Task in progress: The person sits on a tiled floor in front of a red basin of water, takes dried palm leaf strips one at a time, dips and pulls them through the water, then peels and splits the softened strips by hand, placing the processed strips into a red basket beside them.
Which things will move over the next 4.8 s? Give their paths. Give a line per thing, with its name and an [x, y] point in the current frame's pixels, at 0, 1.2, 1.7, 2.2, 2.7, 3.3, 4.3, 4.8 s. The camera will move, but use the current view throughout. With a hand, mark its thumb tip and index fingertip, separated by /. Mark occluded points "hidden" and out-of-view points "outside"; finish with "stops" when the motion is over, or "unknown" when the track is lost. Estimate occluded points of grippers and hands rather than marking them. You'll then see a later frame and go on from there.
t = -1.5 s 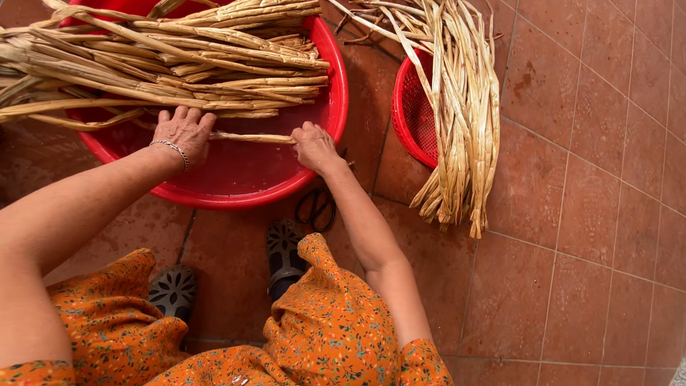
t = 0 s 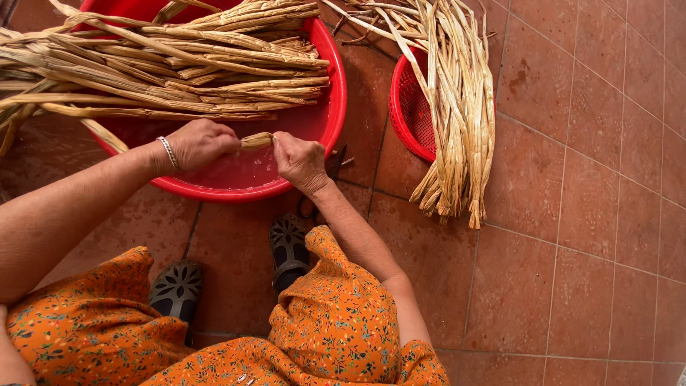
thin dried palm leaf strip: [249, 142] [146, 163] [145, 159] [222, 132] [247, 125] [230, 175] [315, 101] [322, 127]
left hand: [237, 142]/[235, 147] [260, 157]/[261, 140] [252, 144]/[252, 138] [231, 140]/[230, 142] [228, 131]/[228, 138] [293, 124]/[299, 126] [326, 109]/[312, 136] [313, 135]/[300, 156]
right hand: [274, 136]/[272, 140] [266, 139]/[264, 139] [259, 144]/[256, 142] [279, 129]/[278, 128] [362, 112]/[354, 104] [313, 102]/[297, 89] [365, 36]/[344, 47] [419, 56]/[418, 58]

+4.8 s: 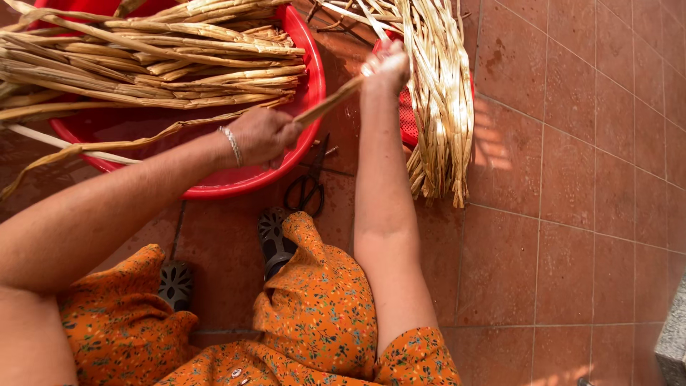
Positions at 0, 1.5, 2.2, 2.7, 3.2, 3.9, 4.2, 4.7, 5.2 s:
thin dried palm leaf strip: [305, 117] [207, 150] [148, 171] [159, 165] [163, 160] [200, 146] [223, 142] [276, 140] [268, 131]
thin dried palm leaf strip: [145, 140] [201, 116] [172, 164] [184, 159] [171, 157] [218, 164] [217, 168] [278, 151] [268, 142]
left hand: [298, 124]/[287, 146] [179, 141]/[181, 130] [246, 147]/[252, 145] [288, 122]/[286, 128] [296, 131]/[297, 143] [309, 140]/[301, 145] [287, 155]/[278, 159] [257, 164]/[250, 161] [193, 166]/[189, 159]
right hand: [393, 42]/[392, 43] [317, 99]/[318, 92] [283, 105]/[280, 112] [289, 107]/[285, 107] [309, 97]/[298, 101] [355, 79]/[350, 81] [382, 88]/[379, 86] [427, 95]/[424, 87] [475, 104]/[474, 94]

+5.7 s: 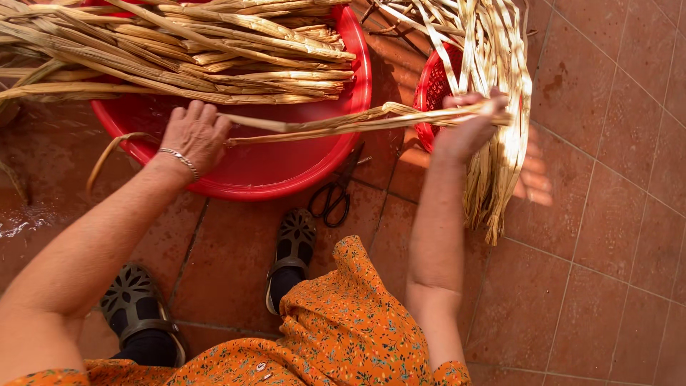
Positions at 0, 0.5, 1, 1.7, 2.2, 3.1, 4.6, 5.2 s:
thin dried palm leaf strip: [289, 129] [275, 150] [266, 145] [174, 153] [188, 146] [234, 149] [172, 140] [188, 136]
thin dried palm leaf strip: [273, 137] [241, 103] [196, 108] [269, 143] [276, 146] [232, 169] [182, 153] [204, 163]
thick dried palm leaf strip: hidden hidden hidden [186, 132] [191, 164] [169, 108] [194, 133] [216, 140]
left hand: [219, 142]/[220, 124] [239, 118]/[224, 116] [237, 159]/[231, 136] [255, 128]/[249, 125] [256, 151]/[266, 150] [236, 107]/[245, 103] [271, 139]/[275, 123] [294, 142]/[289, 140]
right hand: [507, 101]/[489, 91] [378, 106]/[351, 117] [327, 105]/[330, 99] [304, 103]/[306, 103] [323, 104]/[315, 102] [301, 132]/[294, 134] [295, 135]/[290, 132] [291, 137]/[293, 132]

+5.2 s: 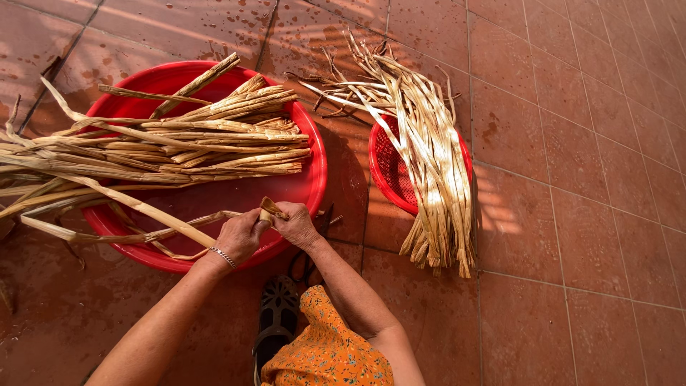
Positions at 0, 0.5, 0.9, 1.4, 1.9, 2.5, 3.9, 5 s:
thin dried palm leaf strip: [166, 233] [157, 233] [158, 232] [172, 238] [183, 243] [193, 235] [225, 228] [234, 219]
thin dried palm leaf strip: [182, 256] [178, 255] [178, 253] [177, 251] [190, 228] [190, 244] [234, 233] [234, 222]
thick dried palm leaf strip: [193, 233] [193, 232] [192, 228] [187, 219] [189, 220] [194, 217] [215, 218] [229, 216]
left hand: [267, 222]/[262, 220] [259, 209]/[256, 211] [254, 207]/[252, 191] [259, 221]/[254, 220] [262, 219]/[258, 215] [259, 231]/[271, 192] [195, 222]/[187, 224] [190, 224]/[189, 224]
right hand: [264, 217]/[266, 213] [263, 217]/[268, 218] [281, 201]/[283, 190] [340, 177]/[328, 176] [391, 178]/[381, 181] [363, 171]/[352, 170] [270, 221]/[263, 212] [283, 214]/[285, 210]

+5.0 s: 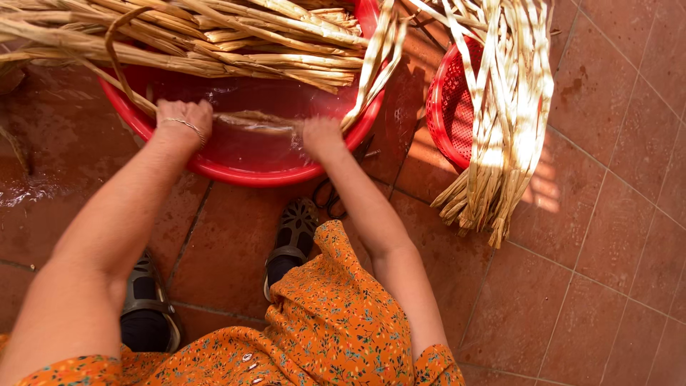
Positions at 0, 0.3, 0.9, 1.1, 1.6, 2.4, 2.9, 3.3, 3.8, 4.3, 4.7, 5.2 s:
thin dried palm leaf strip: [252, 122] [267, 138] [220, 95] [234, 100] [210, 101] [210, 101] [210, 101] [210, 101] [210, 101] [210, 101] [258, 100] [264, 103]
thin dried palm leaf strip: [252, 127] [267, 143] [220, 100] [235, 104] [155, 102] [155, 102] [155, 102] [155, 102] [155, 102] [155, 102] [256, 103] [266, 106]
thick dried palm leaf strip: [247, 117] [267, 135] [215, 90] [229, 99] [164, 124] [155, 158] [157, 142] [173, 162] [189, 174] [181, 166] [174, 130] [258, 110]
left hand: [202, 116]/[201, 115] [241, 142]/[246, 140] [158, 93]/[134, 81] [207, 105]/[213, 67] [239, 129]/[236, 103] [251, 134]/[254, 143] [246, 127]/[247, 121] [267, 138]/[271, 125] [280, 145]/[281, 127] [264, 133]/[264, 130] [240, 122]/[242, 94] [208, 116]/[206, 115]
right hand: [307, 130]/[310, 125] [308, 130]/[304, 121] [312, 110]/[312, 97] [308, 106]/[305, 96] [302, 120]/[304, 118] [295, 124]/[290, 113] [296, 128]/[290, 126] [291, 134]/[289, 130] [281, 135]/[289, 139] [278, 139]/[281, 141] [331, 121]/[326, 101] [358, 100]/[348, 89]

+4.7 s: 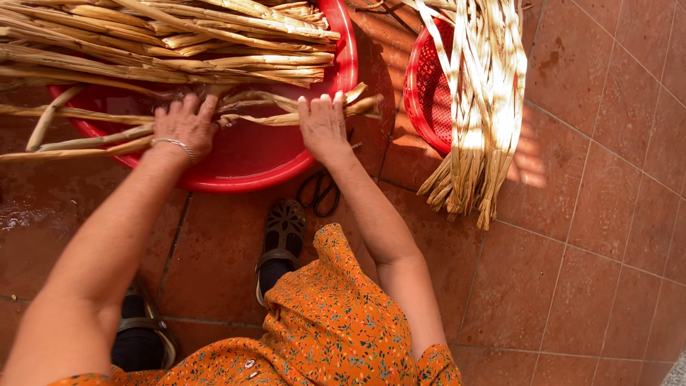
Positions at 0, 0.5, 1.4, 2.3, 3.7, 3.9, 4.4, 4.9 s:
thin dried palm leaf strip: [230, 102] [236, 104] [273, 85] [218, 120] hidden hidden hidden hidden
thin dried palm leaf strip: [225, 107] [236, 109] [276, 96] [232, 158] hidden hidden hidden hidden
thick dried palm leaf strip: [145, 143] [231, 112] [269, 103] [209, 145] [195, 138] [195, 138] [195, 138] [219, 119]
bunch of pale palm leaf strips: [488, 91] [488, 91] [488, 91] [488, 91] [452, 97] [467, 109] [466, 90] [470, 101]
left hand: [215, 126]/[214, 96] [181, 123]/[179, 123] [238, 163]/[242, 161] unknown
right hand: [309, 116]/[301, 95] [335, 92]/[323, 82] [300, 121]/[302, 108] [365, 151]/[367, 130] [430, 145]/[464, 119] [468, 145]/[485, 130] [436, 125]/[468, 101] [285, 107]/[264, 94]

